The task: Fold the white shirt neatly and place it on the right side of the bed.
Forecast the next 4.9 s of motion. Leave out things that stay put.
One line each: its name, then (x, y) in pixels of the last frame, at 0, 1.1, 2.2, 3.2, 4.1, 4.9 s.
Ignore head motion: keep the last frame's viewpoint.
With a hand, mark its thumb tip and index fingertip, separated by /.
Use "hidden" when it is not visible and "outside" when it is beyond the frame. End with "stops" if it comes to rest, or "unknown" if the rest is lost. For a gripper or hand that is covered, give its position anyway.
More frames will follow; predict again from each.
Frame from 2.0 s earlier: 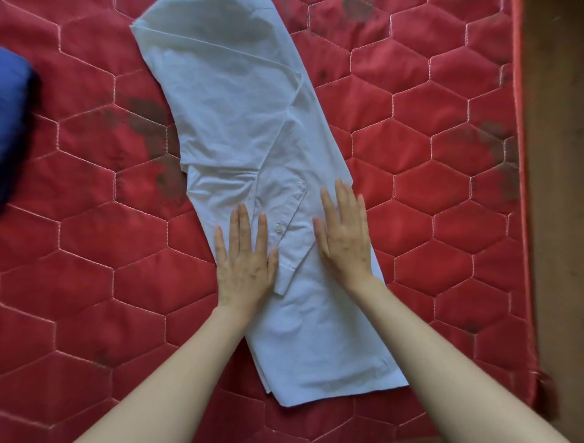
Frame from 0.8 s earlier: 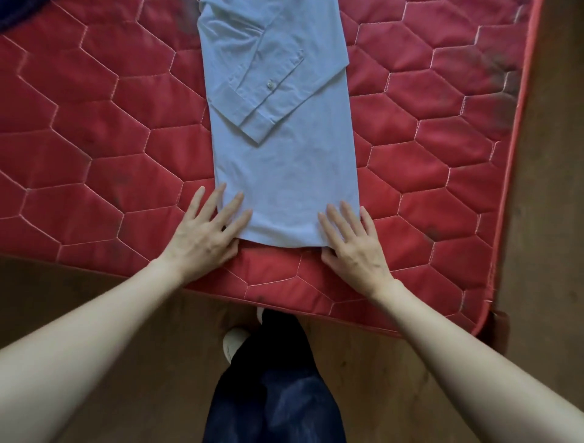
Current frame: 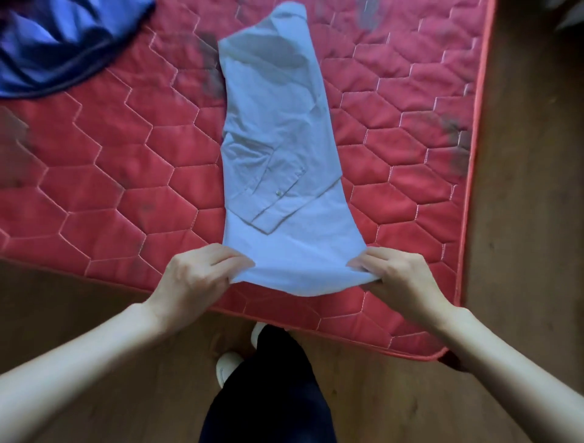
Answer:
white shirt: (281, 164) (273, 129) (277, 122) (272, 83) (270, 80) (269, 69)
left hand: (228, 251)/(246, 262) (249, 85)/(245, 62) (221, 23)/(221, 26) (234, 147)/(217, 126) (222, 154)/(220, 151) (224, 126)/(206, 101)
right hand: (363, 267)/(356, 273) (295, 65)/(305, 42) (296, 19)/(303, 23) (321, 139)/(336, 128) (336, 147)/(338, 143) (326, 129)/(338, 113)

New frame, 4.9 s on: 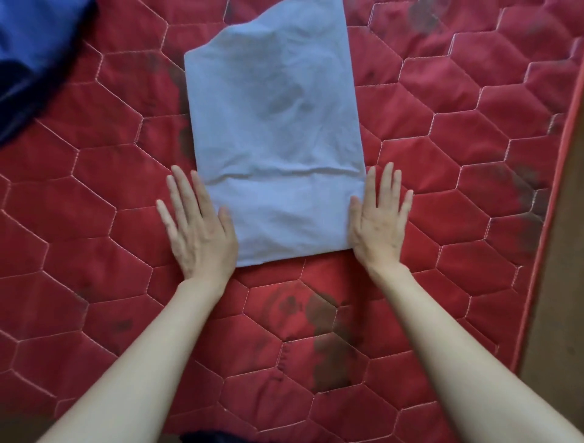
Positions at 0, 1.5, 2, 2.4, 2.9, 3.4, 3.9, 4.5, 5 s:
white shirt: (276, 137) (276, 137) (276, 137) (277, 139) (279, 150) (278, 101) (285, 96) (274, 95) (302, 225)
left hand: (217, 208)/(188, 175) (237, 60)/(227, 26) (280, 240)/(277, 200) (232, 235)/(260, 212) (205, 227)/(225, 196) (194, 58)/(202, 57) (281, 97)/(275, 63) (234, 90)/(214, 63) (233, 92)/(214, 62)
right hand: (357, 198)/(374, 172) (320, 48)/(330, 17) (309, 239)/(313, 200) (358, 219)/(342, 206) (381, 202)/(380, 199) (328, 44)/(335, 31) (325, 27)/(327, 19) (303, 9)/outside (272, 64)/(273, 30)

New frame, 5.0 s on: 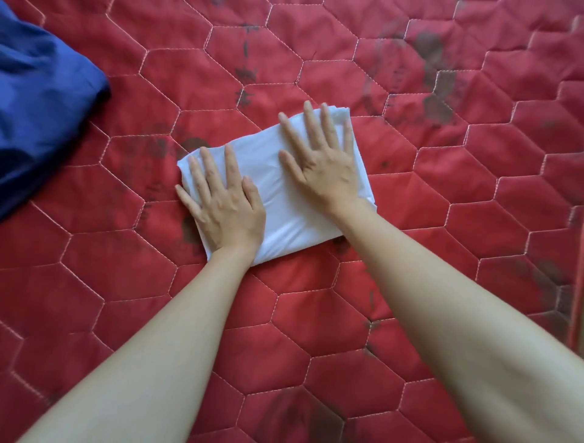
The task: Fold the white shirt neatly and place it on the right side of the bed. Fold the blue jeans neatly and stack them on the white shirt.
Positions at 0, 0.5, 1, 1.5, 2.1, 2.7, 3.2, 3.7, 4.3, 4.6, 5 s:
white shirt: (276, 187) (276, 187) (276, 187) (276, 187) (308, 323) (340, 327) (505, 268) (486, 266) (474, 255) stops
left hand: (242, 179)/(224, 148) (268, 244)/(261, 211) (289, 334)/(287, 295) (307, 322)/(312, 285) (251, 332)/(239, 296) (302, 334)/(290, 290) (496, 271)/(487, 226) (510, 272)/(516, 239) (475, 253)/(473, 220) (382, 336)/(383, 306) (204, 435)/(198, 400)
right hand: (284, 152)/(286, 118) (326, 223)/(346, 196) (306, 319)/(308, 284) (317, 310)/(323, 276) (355, 344)/(391, 307) (383, 353)/(426, 319) (560, 291)/outside (517, 271)/(523, 238) (550, 268)/(570, 246) (496, 351)/(498, 332) (296, 442)/(305, 410)

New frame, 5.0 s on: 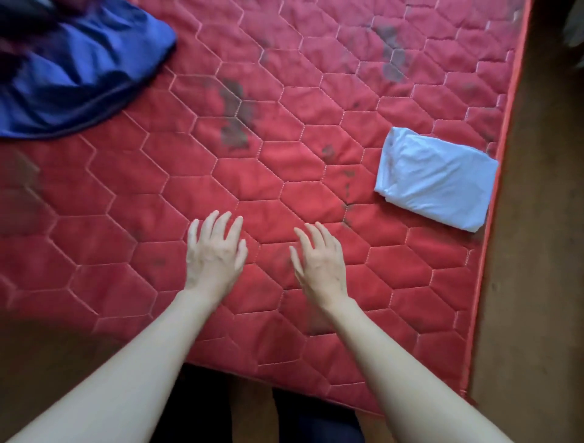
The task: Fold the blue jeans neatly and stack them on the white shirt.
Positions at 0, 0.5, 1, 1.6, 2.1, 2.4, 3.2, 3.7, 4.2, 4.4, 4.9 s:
blue jeans: hidden outside outside outside outside outside (0, 69) outside outside outside hidden
left hand: (237, 243)/(234, 221) outside outside outside outside outside outside outside outside outside unknown
right hand: (294, 252)/(300, 235) (79, 209)/(93, 185) (28, 96)/(43, 76) outside outside outside (65, 182)/(77, 163) (66, 135)/(80, 138) outside outside unknown

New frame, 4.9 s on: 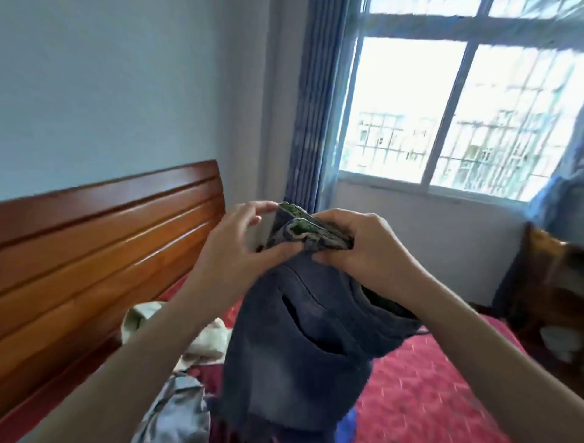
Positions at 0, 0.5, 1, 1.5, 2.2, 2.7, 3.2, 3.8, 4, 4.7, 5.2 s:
blue jeans: (297, 343) (471, 325) (432, 429) (377, 303) (505, 423) hidden outside outside (406, 437) outside outside
left hand: (302, 243)/(287, 209) (335, 196)/(367, 207) (399, 261)/(395, 231) (351, 248)/(337, 211) (338, 384)/(342, 380) outside outside (373, 435)/(369, 427) (367, 435)/(361, 417) outside/(370, 424) outside
right hand: (313, 261)/(301, 227) (415, 214)/(414, 170) (405, 246)/(408, 227) (429, 153)/(427, 140) (578, 110)/(565, 112) outside outside (416, 348)/(415, 346) (400, 364)/(399, 356) (440, 410)/(442, 401) outside

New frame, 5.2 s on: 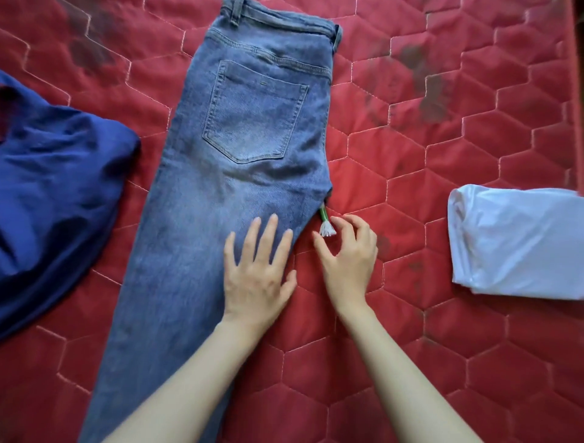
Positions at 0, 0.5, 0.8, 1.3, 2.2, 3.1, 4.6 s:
blue jeans: (214, 210) (213, 207) (220, 209) (222, 212) (251, 226) (251, 226) (232, 273)
left hand: (290, 273)/(283, 234) (268, 225)/(262, 228) (274, 242)/(272, 240) (278, 289)/(277, 254) (258, 143)/(255, 116) (224, 248)/(219, 215) outside
right hand: (316, 233)/(331, 221) (323, 224)/(320, 225) (313, 231)/(314, 222) (348, 195)/(340, 189) (267, 111)/(275, 80) (284, 175)/(303, 145) outside

